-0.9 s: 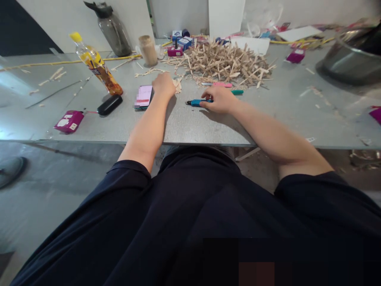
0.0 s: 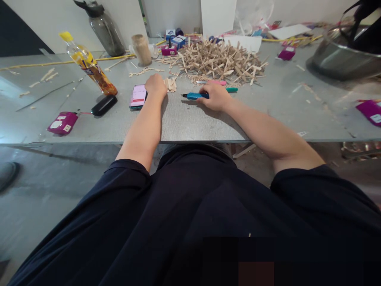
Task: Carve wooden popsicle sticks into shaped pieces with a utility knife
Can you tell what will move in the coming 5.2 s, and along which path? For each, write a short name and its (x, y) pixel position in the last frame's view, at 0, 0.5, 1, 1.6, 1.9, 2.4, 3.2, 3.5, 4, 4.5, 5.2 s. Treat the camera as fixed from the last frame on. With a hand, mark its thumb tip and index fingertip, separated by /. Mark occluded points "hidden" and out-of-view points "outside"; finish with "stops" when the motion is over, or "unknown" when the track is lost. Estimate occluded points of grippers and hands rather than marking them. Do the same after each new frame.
blue utility knife: (197, 96) (196, 96) (196, 97) (219, 54) (225, 56) (212, 79) (231, 116) (225, 117) (231, 118) (222, 123) (221, 124)
wooden popsicle stick: hidden hidden hidden (190, 82) (195, 127) (197, 128) (198, 132) (198, 131) (198, 131) (197, 130) (195, 129)
right hand: (196, 100)/(199, 98) (193, 101)/(197, 98) (196, 102)/(197, 100) (217, 56)/(220, 67) (221, 56)/(222, 63) (206, 82)/(208, 64) (217, 113)/(219, 101) (209, 116)/(209, 109) (205, 121)/(208, 118) (199, 126)/(200, 123) (199, 127)/(198, 124)

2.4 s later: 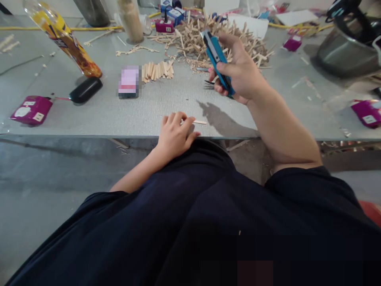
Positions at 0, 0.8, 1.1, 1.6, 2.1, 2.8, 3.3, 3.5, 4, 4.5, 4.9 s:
blue utility knife: (219, 64) (238, 111) (229, 112) (235, 113) (226, 118) (224, 119) (224, 120) (224, 120) (224, 122) (223, 124) (223, 125)
left hand: (196, 131)/(192, 119) (192, 140)/(197, 130) (189, 137)/(197, 129) (187, 135)/(197, 129) (187, 137)/(199, 129) (185, 135)/(188, 116) (188, 134)/(193, 118) (189, 133)/(193, 119) stops
right hand: (211, 68)/(215, 46) (222, 107)/(223, 93) (212, 109)/(211, 102) (206, 115)/(209, 111) (200, 121)/(200, 117) (199, 121)/(199, 117) (199, 121)/(198, 117) (200, 122)/(198, 118) (200, 122)/(199, 119) (199, 124)/(199, 121) (199, 124)/(199, 123)

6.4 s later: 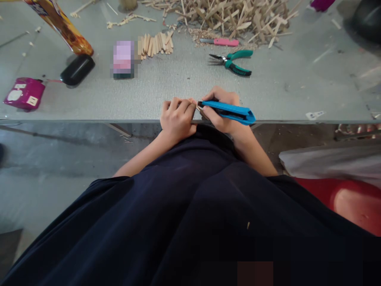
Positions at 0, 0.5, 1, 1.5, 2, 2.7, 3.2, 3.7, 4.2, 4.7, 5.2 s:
blue utility knife: (228, 111) (228, 112) (229, 113) (230, 113) (248, 104) (230, 110) (239, 91) (218, 87) (205, 86) (208, 89) (209, 89)
wooden popsicle stick: (199, 110) (199, 110) (200, 110) (199, 111) (202, 111) (200, 111) (196, 112) (187, 97) (185, 97) (186, 95) (185, 94)
left hand: (193, 116)/(196, 105) (193, 118)/(195, 105) (192, 117)/(195, 104) (192, 118)/(196, 104) (194, 118)/(197, 104) (197, 119)/(196, 104) (186, 133)/(198, 112) (177, 138)/(194, 100) (185, 111)/(188, 98) (188, 112)/(190, 93) (190, 116)/(192, 89)
right hand: (203, 109)/(201, 107) (202, 109)/(203, 107) (203, 110)/(203, 108) (204, 110)/(204, 109) (214, 100)/(215, 97) (203, 106)/(205, 102) (203, 97)/(207, 91) (196, 84)/(193, 80) (192, 82)/(191, 89) (193, 87)/(192, 91) (195, 84)/(192, 91)

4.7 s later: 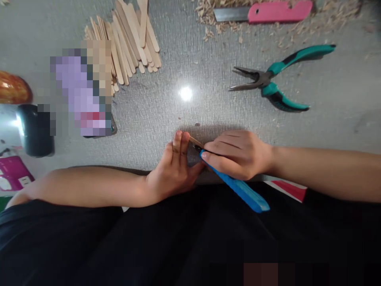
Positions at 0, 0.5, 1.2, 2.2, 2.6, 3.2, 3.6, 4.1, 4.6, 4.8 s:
blue utility knife: (233, 182) (235, 181) (235, 179) (239, 176) (242, 175) (243, 175) (246, 176) (259, 183) (241, 179) (239, 178)
left hand: (202, 170)/(204, 149) (204, 174)/(207, 147) (206, 169)/(199, 149) (209, 163)/(193, 139) (207, 165)/(195, 141) (209, 164)/(191, 140) (209, 162)/(190, 140) (203, 162)/(195, 141) stops
right hand: (210, 159)/(207, 160) (213, 158)/(207, 160) (208, 156)/(207, 157) (212, 156)/(210, 160) (213, 155)/(210, 158) (214, 156)/(212, 160) (218, 156)/(216, 161) (222, 164)/(224, 165) (216, 158)/(213, 162) (215, 157)/(211, 161)

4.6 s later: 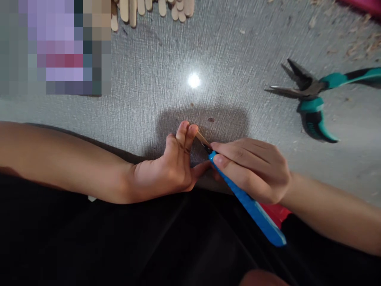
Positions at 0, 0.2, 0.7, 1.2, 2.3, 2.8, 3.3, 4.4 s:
blue utility knife: (246, 199) (244, 197) (241, 198) (241, 201) (243, 202) (245, 203) hidden (261, 196)
left hand: (206, 164)/(201, 138) (204, 163)/(202, 138) (203, 162)/(202, 138) (201, 160)/(203, 139) (203, 166)/(211, 138) (202, 165)/(207, 138) (203, 165)/(203, 137) (205, 163)/(208, 138)

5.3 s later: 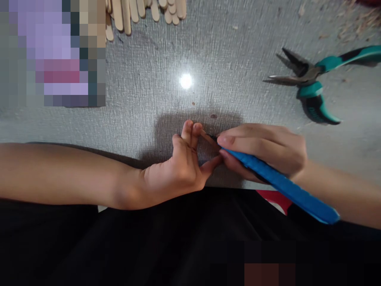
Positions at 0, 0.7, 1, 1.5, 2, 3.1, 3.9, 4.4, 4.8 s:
blue utility knife: (274, 180) (269, 181) (271, 181) (273, 184) (272, 187) (280, 186) (285, 177) (283, 179) (281, 180)
wooden popsicle stick: (208, 138) (208, 139) (209, 139) (209, 139) (209, 140) (206, 134) (216, 130) stops
left hand: (209, 158)/(216, 136) (212, 161)/(205, 132) (215, 159)/(203, 131) (211, 162)/(214, 134) (208, 160)/(224, 137) (204, 178)/(222, 144) (204, 142)/(237, 113) (205, 141)/(238, 114) (207, 142)/(237, 113)
right hand: (225, 151)/(220, 152) (228, 157)/(221, 156) (229, 156)/(223, 156) (230, 158)/(225, 160) (229, 160)/(224, 160) (230, 156)/(227, 156) (233, 153)/(230, 148) (231, 155)/(228, 149) (231, 154)/(227, 153)

